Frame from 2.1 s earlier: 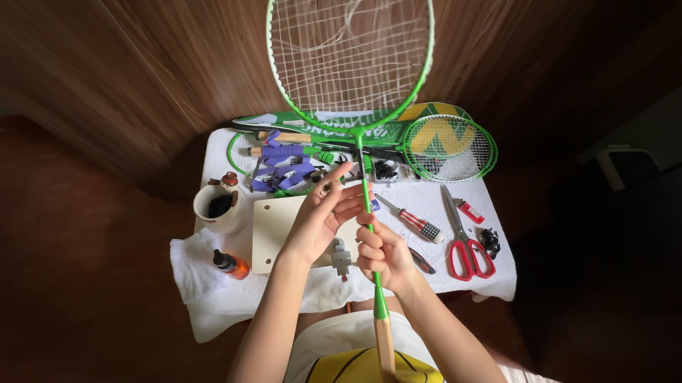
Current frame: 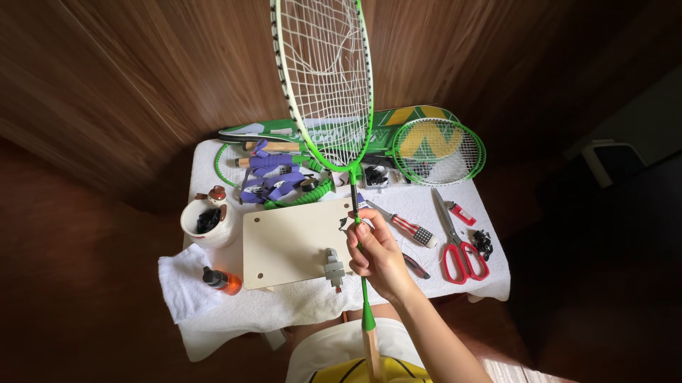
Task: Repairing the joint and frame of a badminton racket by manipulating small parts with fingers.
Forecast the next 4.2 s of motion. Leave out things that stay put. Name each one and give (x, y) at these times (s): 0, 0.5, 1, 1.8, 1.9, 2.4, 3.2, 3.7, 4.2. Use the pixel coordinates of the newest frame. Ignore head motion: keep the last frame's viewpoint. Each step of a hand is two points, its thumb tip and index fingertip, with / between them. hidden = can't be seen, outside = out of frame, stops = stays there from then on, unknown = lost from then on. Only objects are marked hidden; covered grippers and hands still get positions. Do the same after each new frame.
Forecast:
green and white badminton racket with loose strings: (353, 170) (352, 171) (357, 181) (356, 170) (357, 173) (348, 179) (359, 180) (372, 191) (363, 200)
strip of black tape: (354, 200) (354, 200) (360, 209) (357, 202) (358, 203) (351, 210) (358, 212) (372, 227) (364, 227)
right hand: (363, 226)/(355, 218) (362, 230)/(358, 222) (363, 239)/(363, 232) (363, 219)/(351, 223) (363, 220)/(351, 221) (357, 227)/(346, 241) (365, 224)/(365, 237) (367, 239)/(360, 251) (370, 235)/(367, 230)

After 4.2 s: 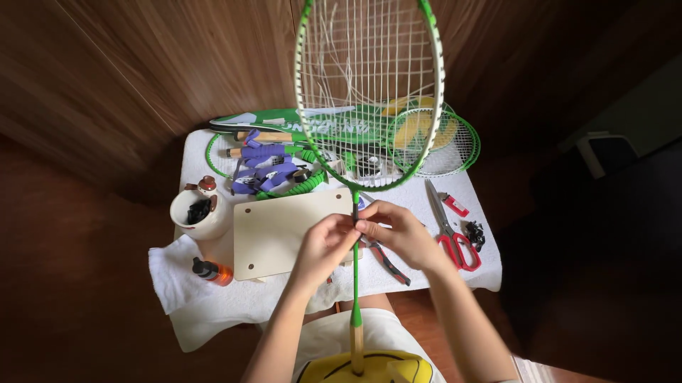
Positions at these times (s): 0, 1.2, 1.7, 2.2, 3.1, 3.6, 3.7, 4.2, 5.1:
green and white badminton racket with loose strings: (355, 190) (356, 194) (361, 185) (345, 160) (369, 177) (366, 175) (379, 173) (378, 173) (365, 174)
strip of black tape: (356, 217) (359, 229) (362, 225) (351, 189) (368, 206) (367, 204) (377, 201) (378, 201) (365, 203)
left hand: (357, 231)/(360, 225) (355, 243)/(365, 251) (356, 234)/(371, 234) (357, 200)/(362, 190) (359, 207)/(367, 209) (361, 204)/(368, 205) (365, 203)/(375, 204) (361, 204)/(378, 198) (360, 203)/(365, 208)
right hand: (362, 225)/(359, 220) (364, 226)/(366, 229) (377, 242)/(366, 225) (367, 259)/(363, 247) (376, 278)/(358, 284) (379, 277)/(368, 295) (384, 274)/(379, 295) (382, 270)/(383, 294) (373, 267)/(358, 260)

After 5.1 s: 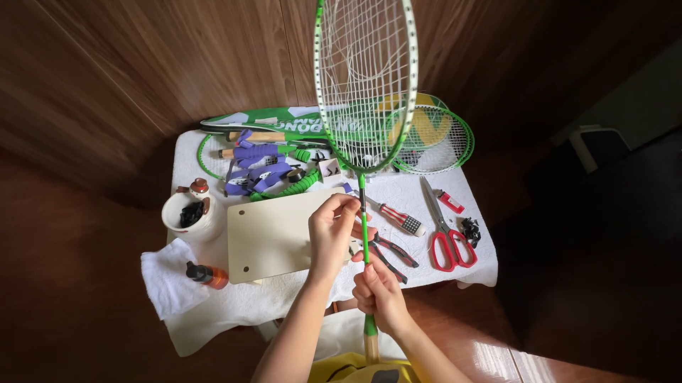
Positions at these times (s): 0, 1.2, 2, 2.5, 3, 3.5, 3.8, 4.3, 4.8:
green and white badminton racket with loose strings: (360, 173) (362, 174) (360, 178) (360, 177) (330, 171) (330, 175) (324, 175) (327, 179) (346, 184)
strip of black tape: (361, 203) (361, 202) (359, 207) (359, 206) (333, 199) (335, 206) (328, 205) (333, 208) (336, 232)
left hand: (356, 203)/(361, 208) (359, 209)/(370, 202) (353, 205)/(366, 202) (354, 205)/(364, 208) (335, 197)/(342, 202) (323, 204)/(344, 186) (329, 204)/(341, 200) (338, 206)/(348, 209) (328, 221)/(371, 202)
right hand: (370, 267)/(355, 261) (369, 260)/(359, 269) (366, 268)/(358, 267) (371, 264)/(370, 267) (359, 258)/(348, 269) (355, 276)/(347, 279) (352, 272)/(343, 282) (355, 277)/(359, 292) (365, 281)/(370, 296)

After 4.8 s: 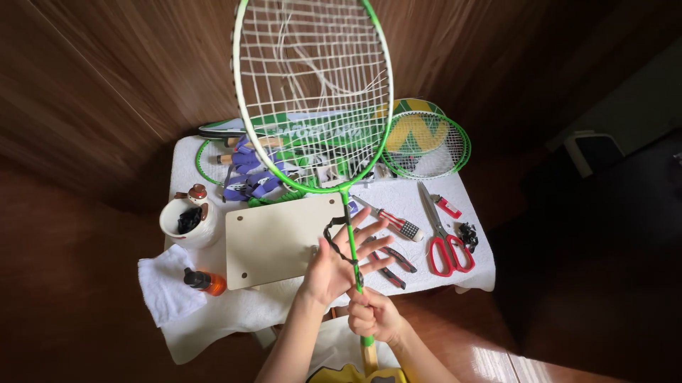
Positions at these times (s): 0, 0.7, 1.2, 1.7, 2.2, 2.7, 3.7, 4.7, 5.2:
green and white badminton racket with loose strings: (343, 189) (355, 196) (372, 190) (372, 183) (362, 185) (368, 190) (372, 184) (385, 197) (380, 193)
strip of black tape: (334, 237) (359, 227) (373, 220) (376, 214) (367, 215) (372, 216) (376, 217) (387, 224) (382, 218)
left hand: (325, 226)/(368, 207) (357, 271)/(372, 285) (369, 270)/(394, 272) (363, 263)/(364, 266) (356, 244)/(370, 230) (363, 230)/(373, 237) (376, 235)/(376, 229) (393, 243)/(387, 241) (386, 238)/(378, 237)
right hand: (362, 286)/(368, 301) (368, 220)/(357, 213) (382, 223)/(379, 223) (381, 212)/(380, 216) (376, 218)/(371, 216) (372, 223)/(377, 220) (383, 228)/(391, 223) (397, 227)/(395, 221) (389, 233)/(391, 224)

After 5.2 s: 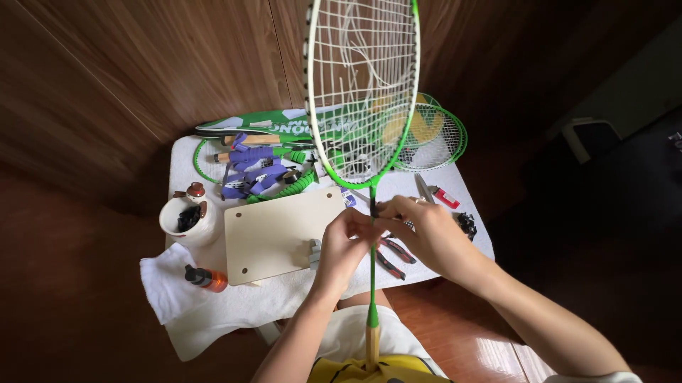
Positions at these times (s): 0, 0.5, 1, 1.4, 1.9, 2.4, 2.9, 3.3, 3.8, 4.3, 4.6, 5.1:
green and white badminton racket with loose strings: (373, 185) (362, 178) (373, 190) (359, 178) (346, 174) (343, 179) (341, 185) (344, 192) (335, 190) (360, 204) (357, 203) (353, 201)
strip of black tape: (375, 210) (370, 203) (368, 211) (364, 208) (358, 205) (349, 214) (347, 219) (353, 225) (353, 220) (359, 226) (356, 228) (355, 233)
left hand: (381, 230)/(373, 229) (367, 221)/(374, 218) (370, 228)/(361, 231) (358, 213)/(354, 222) (350, 213)/(344, 222) (343, 223)/(341, 221) (338, 227)/(348, 225) (341, 229)/(346, 220) (342, 225)/(335, 224) (351, 231)/(355, 231) (351, 231)/(355, 233) (349, 235)/(344, 223)
right hand: (382, 225)/(385, 215) (383, 210)/(373, 182) (379, 213)/(379, 203) (376, 214)/(373, 210) (373, 199)/(369, 194) (355, 217)/(354, 197) (365, 216)/(357, 206) (376, 226)/(362, 221) (374, 227)/(367, 218) (366, 226)/(362, 214) (358, 227)/(361, 221) (363, 236)/(369, 233)

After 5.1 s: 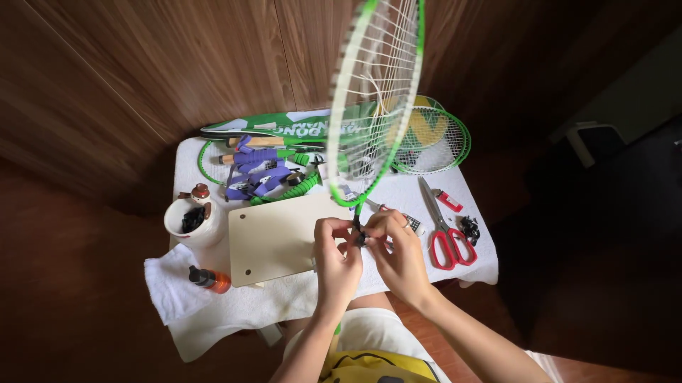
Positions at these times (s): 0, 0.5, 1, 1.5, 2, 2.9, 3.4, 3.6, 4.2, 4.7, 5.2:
green and white badminton racket with loose strings: (358, 203) (359, 200) (364, 211) (368, 209) (372, 217) (361, 209) (361, 210) (364, 209) (348, 194) (307, 195) (311, 189)
strip of black tape: (360, 235) (366, 235) (370, 239) (366, 247) (380, 219) (357, 227) (358, 228) (360, 228) hidden hidden (467, 222)
left hand: (354, 238)/(349, 225) (359, 232)/(367, 223) (360, 235)/(365, 231) (364, 237)/(368, 229) (374, 243)/(368, 240) (357, 237)/(362, 239) (351, 243)/(357, 234) (352, 241)/(358, 234) (348, 227)/(352, 224) (317, 231)/(318, 213) (316, 229)/(331, 215)
right hand: (368, 239)/(374, 235) (377, 238)/(381, 234) (384, 242)/(388, 238) (379, 250)/(383, 250) (398, 238)/(389, 212) (371, 239)/(374, 230) (369, 249)/(375, 244) (367, 253)/(370, 246) (348, 304)/(350, 292) (404, 206)/(404, 193) (472, 215)/(472, 207)

